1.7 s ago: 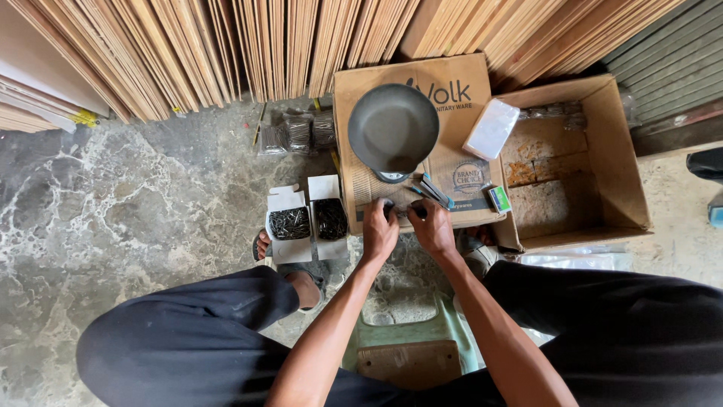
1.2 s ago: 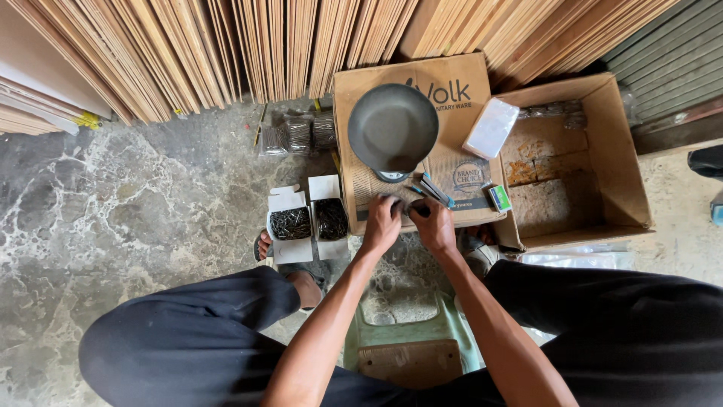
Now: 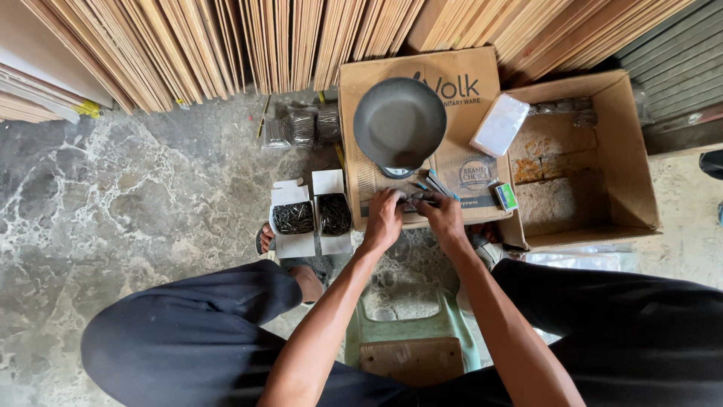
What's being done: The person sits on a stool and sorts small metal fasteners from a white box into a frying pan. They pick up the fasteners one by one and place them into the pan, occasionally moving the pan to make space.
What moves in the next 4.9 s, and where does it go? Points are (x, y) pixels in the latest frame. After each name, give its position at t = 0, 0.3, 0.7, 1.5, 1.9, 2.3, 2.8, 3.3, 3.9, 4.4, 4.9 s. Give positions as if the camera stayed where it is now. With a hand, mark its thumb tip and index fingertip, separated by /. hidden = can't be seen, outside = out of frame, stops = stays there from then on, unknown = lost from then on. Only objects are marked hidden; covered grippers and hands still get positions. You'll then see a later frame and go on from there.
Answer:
right hand: (413, 201)/(413, 194) (407, 206)/(415, 205) (413, 205)/(415, 202) (423, 197)/(421, 196) (419, 201)/(419, 203) (421, 202)/(421, 206) (420, 207)/(427, 207) (415, 213)/(419, 205) stops

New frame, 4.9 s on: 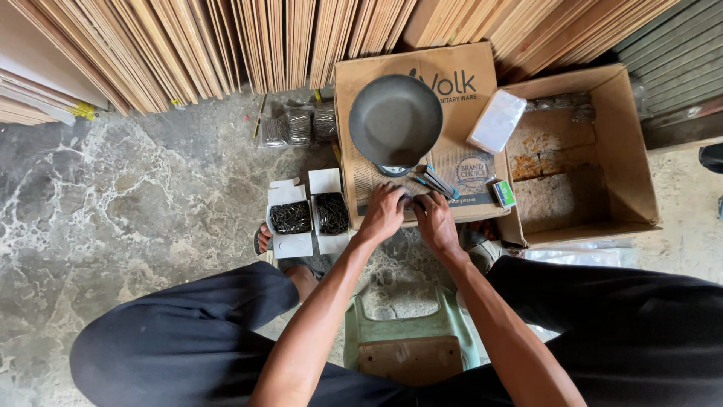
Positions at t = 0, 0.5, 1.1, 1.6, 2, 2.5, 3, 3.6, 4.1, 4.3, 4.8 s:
blue and metal stapler: (436, 182) (436, 182) (436, 182) (436, 182) (436, 182) (435, 182) (426, 202) (415, 199) (411, 202) stops
left hand: (404, 201)/(408, 198) (408, 200)/(399, 199) (397, 213)/(407, 203) (395, 216)/(404, 202) (396, 216)/(404, 204) (403, 212)/(404, 207) (401, 211)/(401, 208) (396, 210)/(402, 205) (391, 214)/(401, 207) (390, 217)/(400, 210) (399, 215)/(403, 208)
right hand: (412, 206)/(414, 202) (411, 208)/(416, 205) (411, 209)/(415, 208) (411, 208)/(409, 205) (411, 210)/(414, 206) (431, 193)/(441, 180) (421, 210)/(423, 196) (425, 205)/(418, 196) (424, 203)/(417, 201) (423, 203)/(416, 203) (414, 205)/(417, 210)

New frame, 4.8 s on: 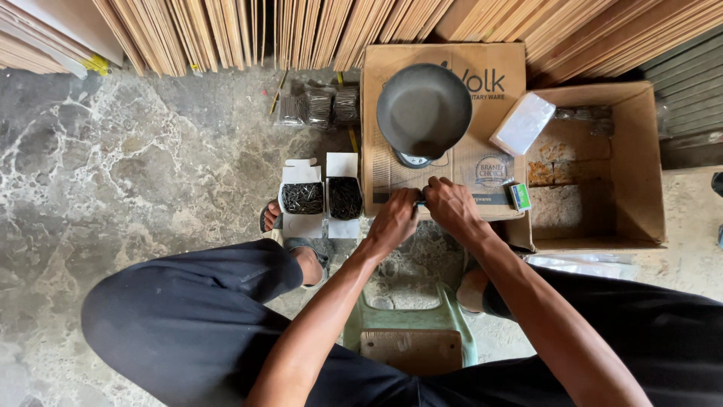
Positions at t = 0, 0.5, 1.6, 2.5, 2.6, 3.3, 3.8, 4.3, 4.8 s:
small clear plastic bag of nails: (419, 200) (418, 199) (415, 198) (505, 195) (517, 191) (571, 150) (585, 135) stops
blue and metal stapler: (427, 197) (428, 196) (438, 177) stops
open cardboard box: (590, 168) (590, 168) (590, 168) (590, 168) (590, 168) (590, 168) (601, 167) (614, 160) (618, 160)
left hand: (416, 206)/(421, 199) (421, 201)/(423, 201) (417, 206)/(425, 203) (519, 190)/(517, 189) (538, 182)/(534, 182) (570, 154)/(572, 144) (545, 167)/(536, 161) (559, 145)/(543, 151) (555, 165)/(533, 153)
right hand: (432, 198)/(434, 203) (431, 198)/(430, 203) (424, 207)/(424, 195) (524, 196)/(522, 198) (545, 188)/(539, 190) (587, 135)/(590, 147) (546, 180)/(539, 188) (531, 182)/(526, 185) (519, 186)/(513, 188)

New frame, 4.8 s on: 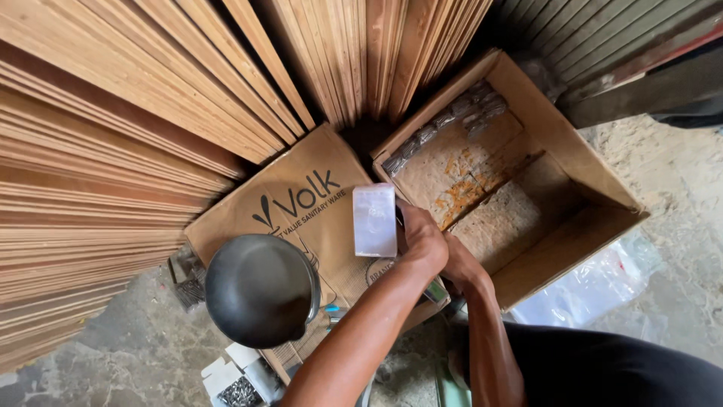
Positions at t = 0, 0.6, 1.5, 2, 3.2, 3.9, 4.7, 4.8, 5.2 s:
open cardboard box: (506, 181) (505, 182) (497, 177) (502, 192) (490, 187) stops
closed Volk cardboard box: (316, 254) (316, 254) (316, 254) (316, 254) (300, 277) (306, 272) (300, 270) stops
left hand: (438, 237)/(413, 227) (398, 246)/(385, 251) (410, 201)/(411, 207) (438, 276)/(426, 259) (320, 383)/(297, 366) (288, 362)/(267, 360) (269, 385)/(257, 375) (273, 386)/(268, 376) (281, 363)/(272, 349)
right hand: (425, 263)/(425, 258) (392, 281)/(398, 278) (428, 243)/(426, 232) (417, 271)/(420, 264) (408, 274)/(412, 271) (401, 275)/(417, 264) (352, 337)/(352, 326) (316, 365)/(314, 355) outside/(284, 400)

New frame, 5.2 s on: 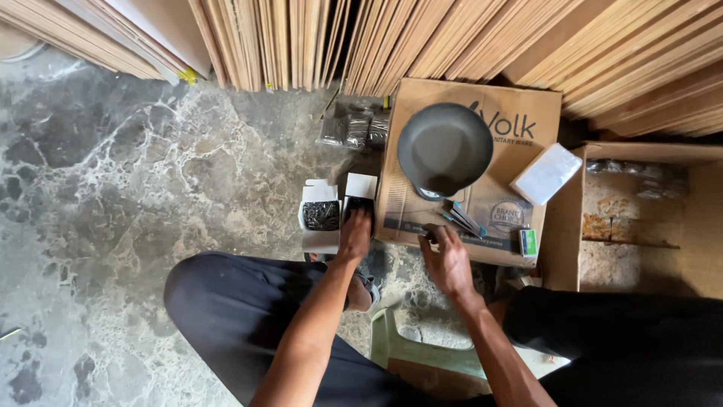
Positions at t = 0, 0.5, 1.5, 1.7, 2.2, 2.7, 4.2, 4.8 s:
few small metal nails: hidden hidden hidden hidden (358, 205) (361, 212) (446, 157) (446, 157)
left hand: (367, 227)/(368, 214) (368, 227)/(368, 212) (368, 230)/(367, 209) (367, 226)/(364, 205) (360, 211)/(358, 209) (362, 215)/(362, 212) (365, 211)/(365, 206) (362, 223)/(365, 221)
right hand: (422, 241)/(424, 230) (413, 256)/(413, 249) (428, 257)/(427, 250) (429, 258)/(428, 251) (426, 256)/(422, 248) (408, 256)/(407, 248) (435, 193)/(437, 183) (420, 245)/(418, 232)

